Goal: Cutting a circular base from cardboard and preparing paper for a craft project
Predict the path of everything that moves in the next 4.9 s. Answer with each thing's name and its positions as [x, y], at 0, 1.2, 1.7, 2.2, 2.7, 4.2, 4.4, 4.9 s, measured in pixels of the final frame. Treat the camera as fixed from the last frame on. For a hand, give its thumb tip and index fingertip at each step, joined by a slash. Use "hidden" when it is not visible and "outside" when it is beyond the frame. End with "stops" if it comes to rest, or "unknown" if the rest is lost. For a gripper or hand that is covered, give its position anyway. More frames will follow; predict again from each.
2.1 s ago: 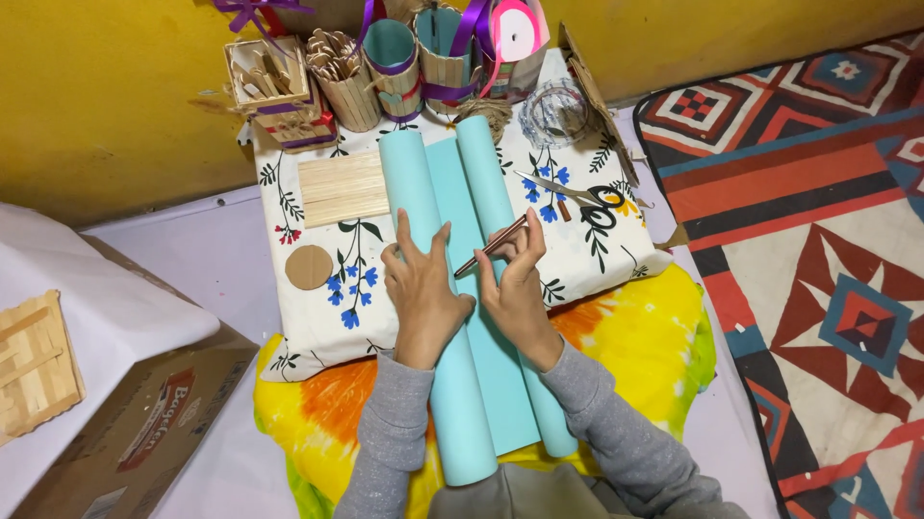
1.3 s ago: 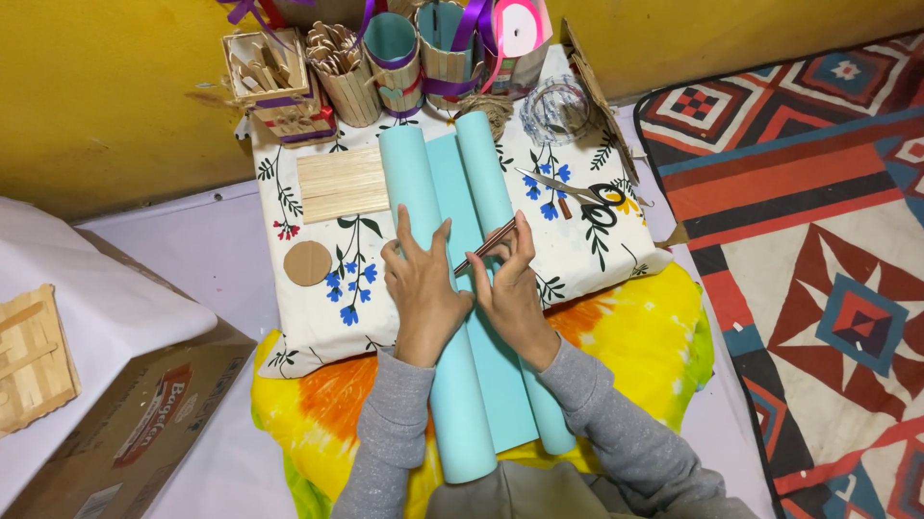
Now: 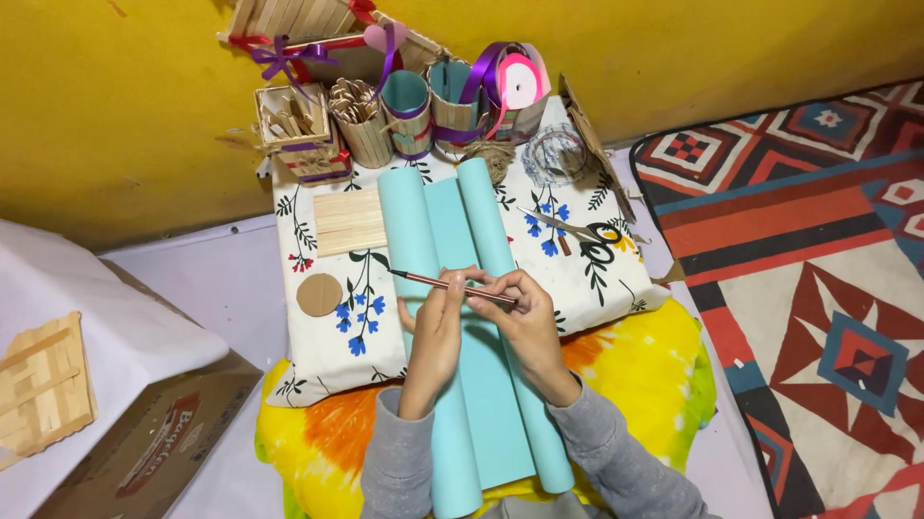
dark red pen: [452, 287] [442, 280] [442, 280] [441, 283] [449, 281] [447, 56] [439, 39] [420, 82]
small brown pen cap: [564, 247] [476, 223] [476, 224] [483, 223] [481, 228] hidden hidden hidden
left hand: [456, 275]/[488, 277] [448, 290]/[465, 312] [449, 290]/[465, 312] [449, 291]/[464, 312] [455, 293]/[470, 315] [491, 359]/[455, 313] [492, 361]/[455, 309] [490, 353]/[445, 303]
right hand: [467, 301]/[493, 296] [479, 221]/[485, 210] [479, 223]/[485, 212] [491, 221]/[484, 216] [485, 227]/[490, 218] [467, 44]/[487, 26] [442, 51]/[457, 32] [456, 64]/[450, 29]

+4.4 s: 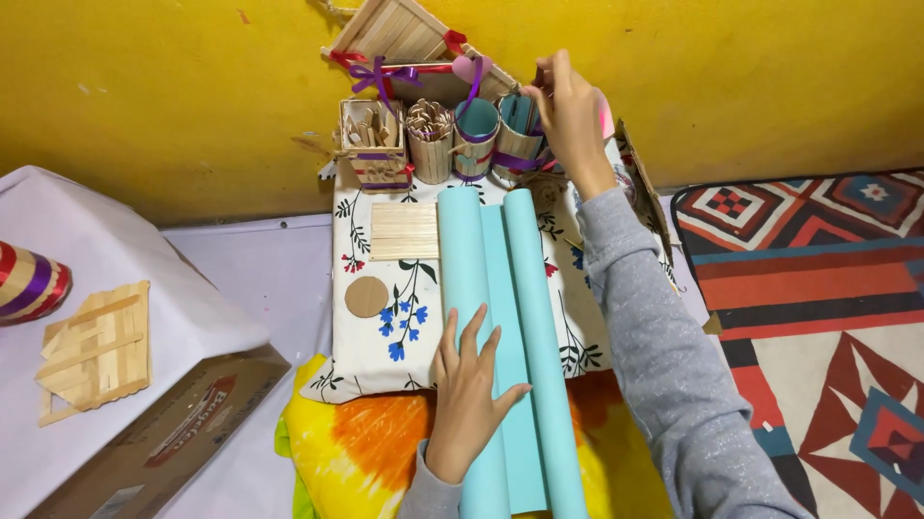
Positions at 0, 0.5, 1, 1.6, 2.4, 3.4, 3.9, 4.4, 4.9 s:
light blue curled paper sheet: [507, 353] [504, 355] [490, 357] [484, 356] [477, 365] [474, 356] [489, 359] [489, 351] [483, 350]
dark red pen: [537, 79] [511, 114] stops
gray plastic pipe: hidden hidden [457, 313] [455, 322] [331, 189] [342, 186] stops
black-handled scissors: [622, 271] [622, 271] [622, 271] [622, 271] [622, 271] [622, 271] [612, 273] [624, 268] [549, 358]
left hand: [529, 386]/[500, 330] [528, 379]/[490, 323] [459, 376]/[424, 323] [446, 377]/[412, 328] [455, 375]/[427, 327] [462, 371]/[432, 325] [485, 388]/[430, 328] [463, 387]/[414, 333] [451, 399]/[411, 360]
right hand: [521, 87]/[540, 72] [530, 100]/[532, 69] [488, 291]/[486, 283] [444, 296]/[459, 284] [326, 199]/[370, 178] [339, 249]/[361, 216] [628, 281]/[634, 272] [639, 289]/[649, 286] [519, 385]/[564, 348]

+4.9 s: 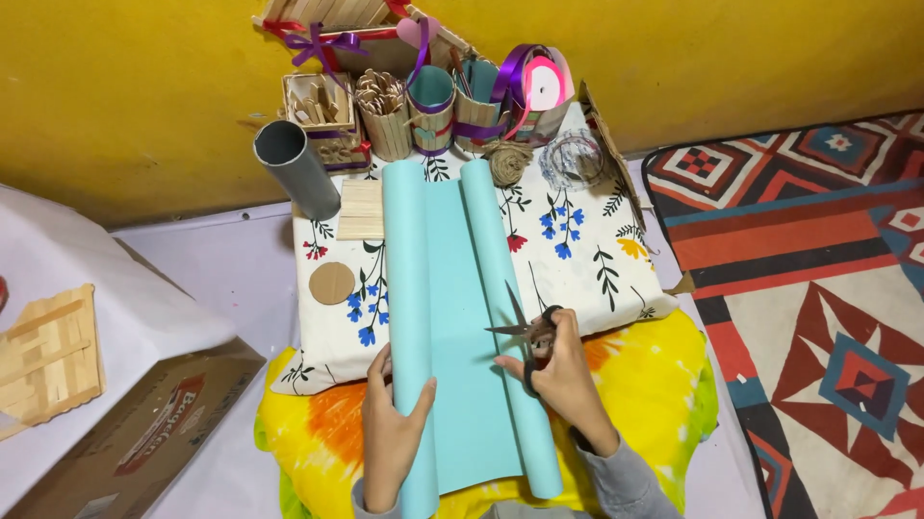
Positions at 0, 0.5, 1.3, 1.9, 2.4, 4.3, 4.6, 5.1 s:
light blue curled paper sheet: [461, 329] [490, 308] [490, 311] [483, 301] [492, 300] [501, 291] stops
black-handled scissors: [528, 332] [540, 297] [532, 302] [452, 308] [552, 371] [580, 512] [564, 495] [562, 480]
left hand: [431, 381]/[387, 344] [473, 428]/[417, 384] [444, 424]/[414, 392] [491, 384]/[472, 344] [497, 384]/[479, 333] [520, 367]/[505, 327] stops
right hand: [499, 360]/[543, 319] [523, 323]/[553, 292] [521, 327]/[558, 291] [461, 330]/[476, 295] [521, 394]/[539, 379] outside outside/[580, 505] [562, 507]/[551, 500]

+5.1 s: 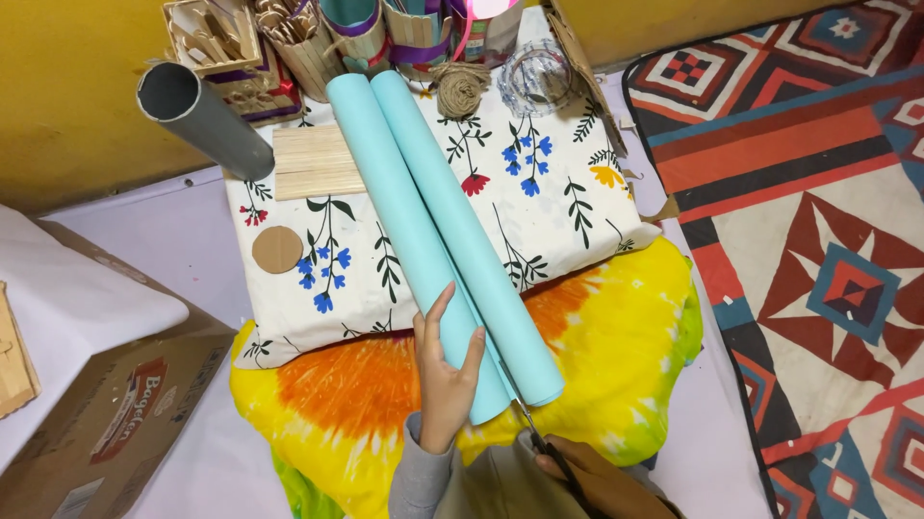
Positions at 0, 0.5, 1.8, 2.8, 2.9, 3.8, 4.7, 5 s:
black-handled scissors: [534, 430] [529, 427] [527, 427] [528, 419] [527, 417] [528, 415] [521, 416] [519, 414]
left hand: [479, 328]/[451, 286] [487, 328]/[454, 286] [483, 328]/[449, 285] [482, 333]/[446, 286] [483, 335]/[446, 288] [481, 337]/[444, 291] [493, 347]/[448, 296] [492, 349]/[446, 298]
right hand: [533, 458]/[525, 449] [529, 457]/[530, 464] [527, 459]/[544, 472] [526, 441]/[553, 458] [524, 438]/[551, 456] [524, 432]/[556, 448] [509, 421]/[532, 445] [514, 407]/[529, 441]

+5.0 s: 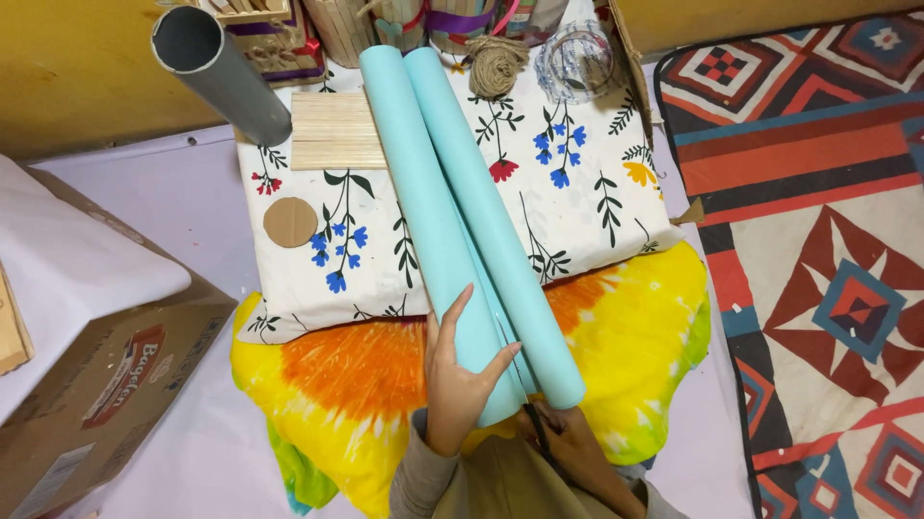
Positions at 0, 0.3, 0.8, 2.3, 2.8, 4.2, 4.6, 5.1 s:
light blue curled paper sheet: [469, 231] [468, 232] [467, 233] [465, 234] [465, 234] [452, 242] [456, 239] [456, 248]
black-handled scissors: [531, 408] [530, 409] [533, 403] [534, 398] [532, 389] [566, 353] [555, 349] [527, 281]
left hand: [516, 343]/[472, 286] [514, 345]/[470, 288] [514, 346]/[470, 287] [515, 349]/[468, 290] [516, 347]/[467, 289] [501, 353]/[460, 301] [502, 355]/[458, 303] [465, 362]/[405, 312]
right hand: [527, 400]/[539, 436] [518, 402]/[544, 427] [524, 408]/[535, 424] [533, 402]/[534, 402] [534, 397]/[533, 419] [563, 395]/[532, 388] [549, 379]/[529, 376] [493, 300]/[527, 271]

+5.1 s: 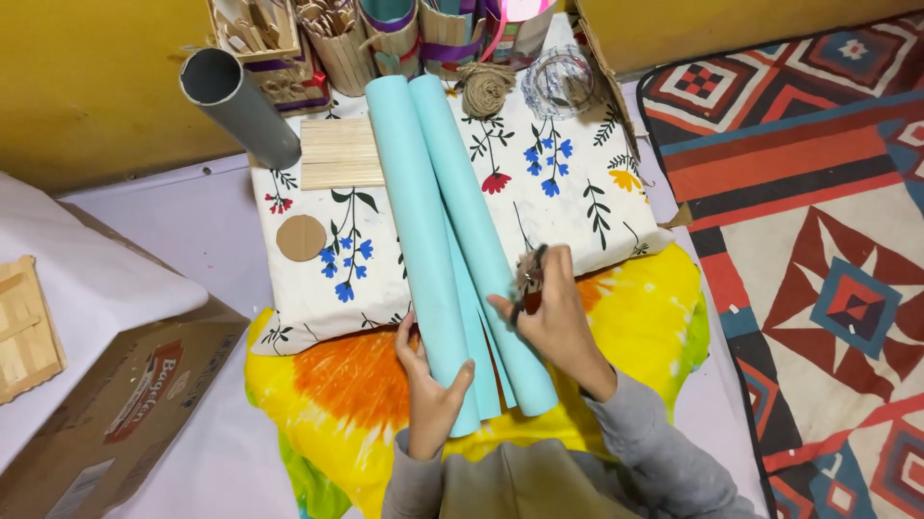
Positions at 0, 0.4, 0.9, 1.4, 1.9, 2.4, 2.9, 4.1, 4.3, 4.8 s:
light blue curled paper sheet: [456, 252] [457, 244] [455, 245] [454, 247] [482, 277] [491, 259] [482, 241] [486, 245] [486, 243] [494, 253]
black-handled scissors: [524, 280] [482, 209] [495, 219] [506, 225] [579, 285] [597, 314] [460, 250] [464, 221] [462, 212] [479, 237]
left hand: [469, 360]/[411, 315] [456, 347]/[402, 309] [439, 311]/[398, 292] [435, 333]/[420, 302] [338, 345]/[346, 319] [363, 196]/[358, 203] [398, 235]/[387, 219] [429, 309]/[408, 317] [430, 307]/[417, 312] [413, 289]/[393, 301]
right hand: [493, 299]/[523, 271] [470, 251]/[505, 211] [478, 258]/[513, 220] [481, 265]/[523, 221] [527, 295]/[574, 266] [529, 303]/[578, 302] [461, 259]/[471, 223] [452, 248]/[478, 210] [447, 244]/[473, 207] [482, 284]/[493, 247]

